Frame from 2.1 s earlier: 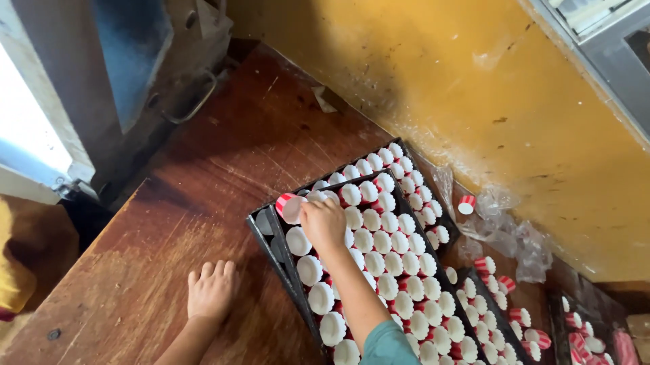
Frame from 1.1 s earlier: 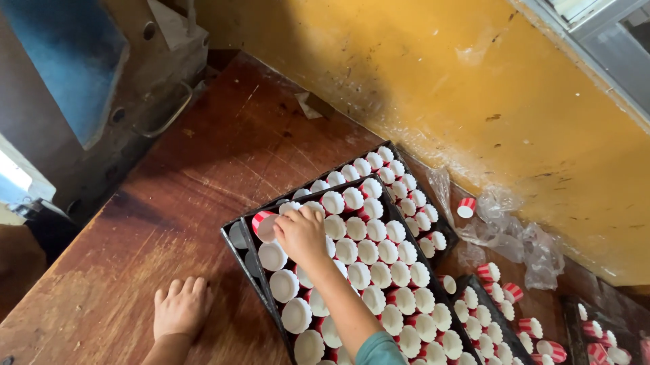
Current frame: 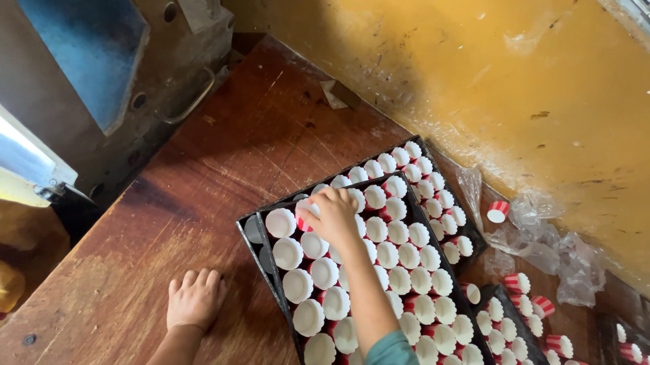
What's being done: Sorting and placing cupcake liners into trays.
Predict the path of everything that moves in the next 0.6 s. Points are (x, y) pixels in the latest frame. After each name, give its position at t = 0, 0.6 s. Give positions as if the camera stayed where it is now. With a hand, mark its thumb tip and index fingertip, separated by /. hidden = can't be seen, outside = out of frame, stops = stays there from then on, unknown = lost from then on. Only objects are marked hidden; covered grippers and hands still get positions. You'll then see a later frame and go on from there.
right hand: (300, 212)/(310, 204) (304, 224)/(309, 223)

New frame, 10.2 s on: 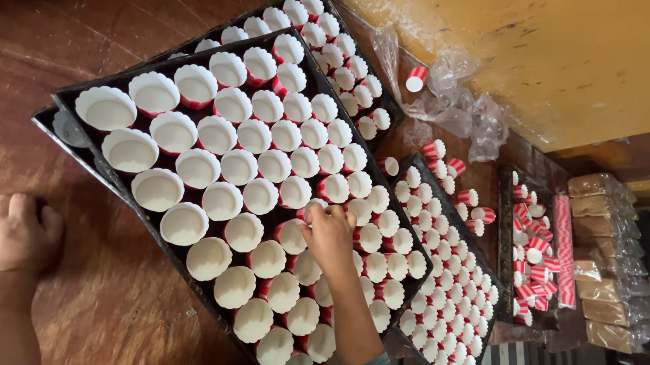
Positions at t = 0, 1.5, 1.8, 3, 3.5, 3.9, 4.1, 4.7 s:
red and white cupcake liner: (314, 212) (298, 193) (300, 191) hidden hidden (284, 170) stops
left hand: (46, 211)/(37, 217) (58, 211)/(41, 220) (59, 211)/(40, 224) (66, 218)/(47, 218) stops
right hand: (303, 225)/(311, 218) (293, 208)/(296, 197) (279, 211)/(297, 198) (259, 179)/(275, 171) (269, 182)/(277, 173) (263, 180)/(282, 173) (265, 180)/(286, 175) (242, 215)/(265, 199)

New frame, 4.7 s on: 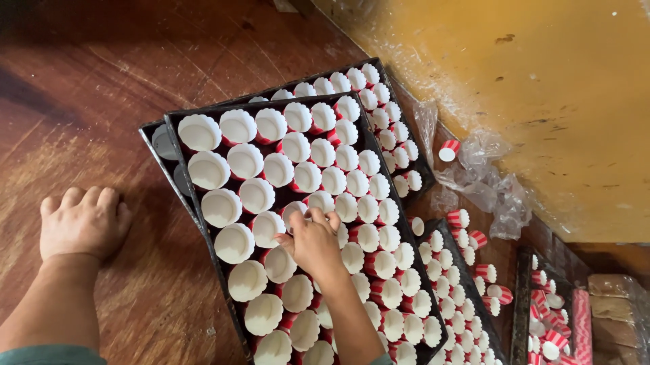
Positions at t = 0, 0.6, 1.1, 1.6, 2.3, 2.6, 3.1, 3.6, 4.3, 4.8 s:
red and white cupcake liner: (270, 126) (270, 126) (270, 126) (270, 126) (270, 126) (270, 126) (339, 110) (306, 127) (402, 160) (421, 206)
red and white cupcake liner: (294, 147) (294, 147) (294, 147) (294, 147) (294, 147) (284, 156) (333, 140) (310, 144) (391, 169) (413, 210)
red and white cupcake liner: (277, 169) (279, 175) (288, 185) (282, 179) stops
left hand: (125, 206)/(111, 201) (126, 213)/(114, 206) (130, 212)/(116, 208) (131, 210)/(118, 206) (137, 216)/(126, 213) (143, 219)/(134, 216) (142, 214)/(133, 212) (141, 215)/(130, 209) (134, 209)/(120, 206) unknown
right hand: (274, 234)/(296, 224) (292, 172)/(303, 168) (298, 182)/(305, 173) (328, 163)/(328, 165) (294, 147)/(292, 134) (285, 142)/(288, 140) (351, 130)/(366, 119) (321, 136)/(329, 122) (409, 165)/(426, 154) (431, 211)/(448, 206)

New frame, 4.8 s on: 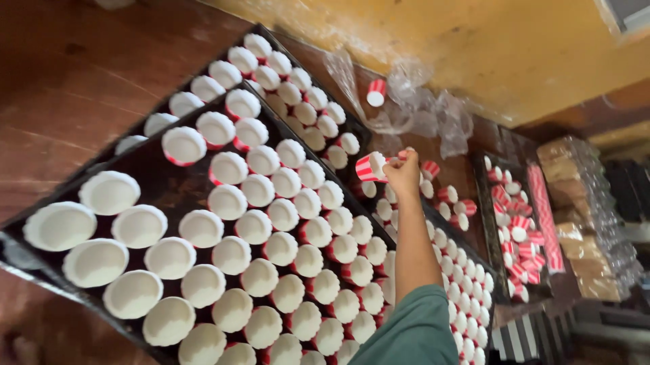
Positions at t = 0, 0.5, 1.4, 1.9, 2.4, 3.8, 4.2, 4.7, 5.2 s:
red and white cupcake liner: (374, 164) (333, 171) outside outside stops
red and white cupcake liner: (369, 169) (329, 203) outside outside stops
red and white cupcake liner: (184, 146) (184, 146) (184, 146) (184, 146) (171, 158) (176, 207) stops
red and white cupcake liner: (227, 169) (227, 169) (227, 169) (227, 169) hidden (208, 168) (198, 174) (207, 177) (207, 177)
red and white cupcake liner: (215, 130) (215, 130) (215, 130) (215, 130) (215, 130) (215, 130) (215, 130) (207, 134) (159, 145)
right hand: (385, 165)/(400, 152) (351, 190)/(362, 165) outside (147, 251)/(137, 245) (193, 170)/(188, 170) (209, 172)/(212, 172) (213, 184)/(210, 189) (208, 139)/(214, 136) (174, 154)/(177, 152)

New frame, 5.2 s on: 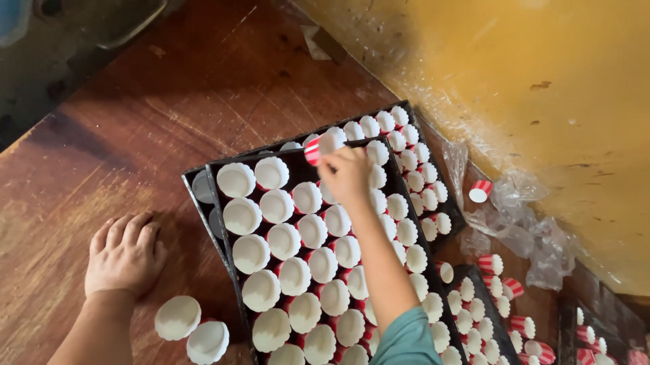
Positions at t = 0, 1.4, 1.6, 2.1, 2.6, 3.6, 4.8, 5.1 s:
red and white cupcake liner: (320, 149) (302, 165) stops
red and white cupcake liner: (376, 176) (366, 168) (354, 154) (334, 156) (328, 159) (326, 157) (332, 161) (332, 161)
left hand: (160, 241)/(154, 222) (164, 243)/(155, 221) (163, 243)/(156, 223) (163, 245)/(155, 225) (162, 246)/(154, 224) (161, 244)/(153, 223) (152, 225)/(150, 211) (156, 237)/(151, 218)
right hand: (323, 160)/(326, 160) (363, 172)/(368, 169) (352, 164)/(358, 160) (334, 170)/(335, 161) (326, 175)/(323, 166) (315, 162)/(325, 162) (366, 161)/(373, 158) (366, 167)/(375, 155)

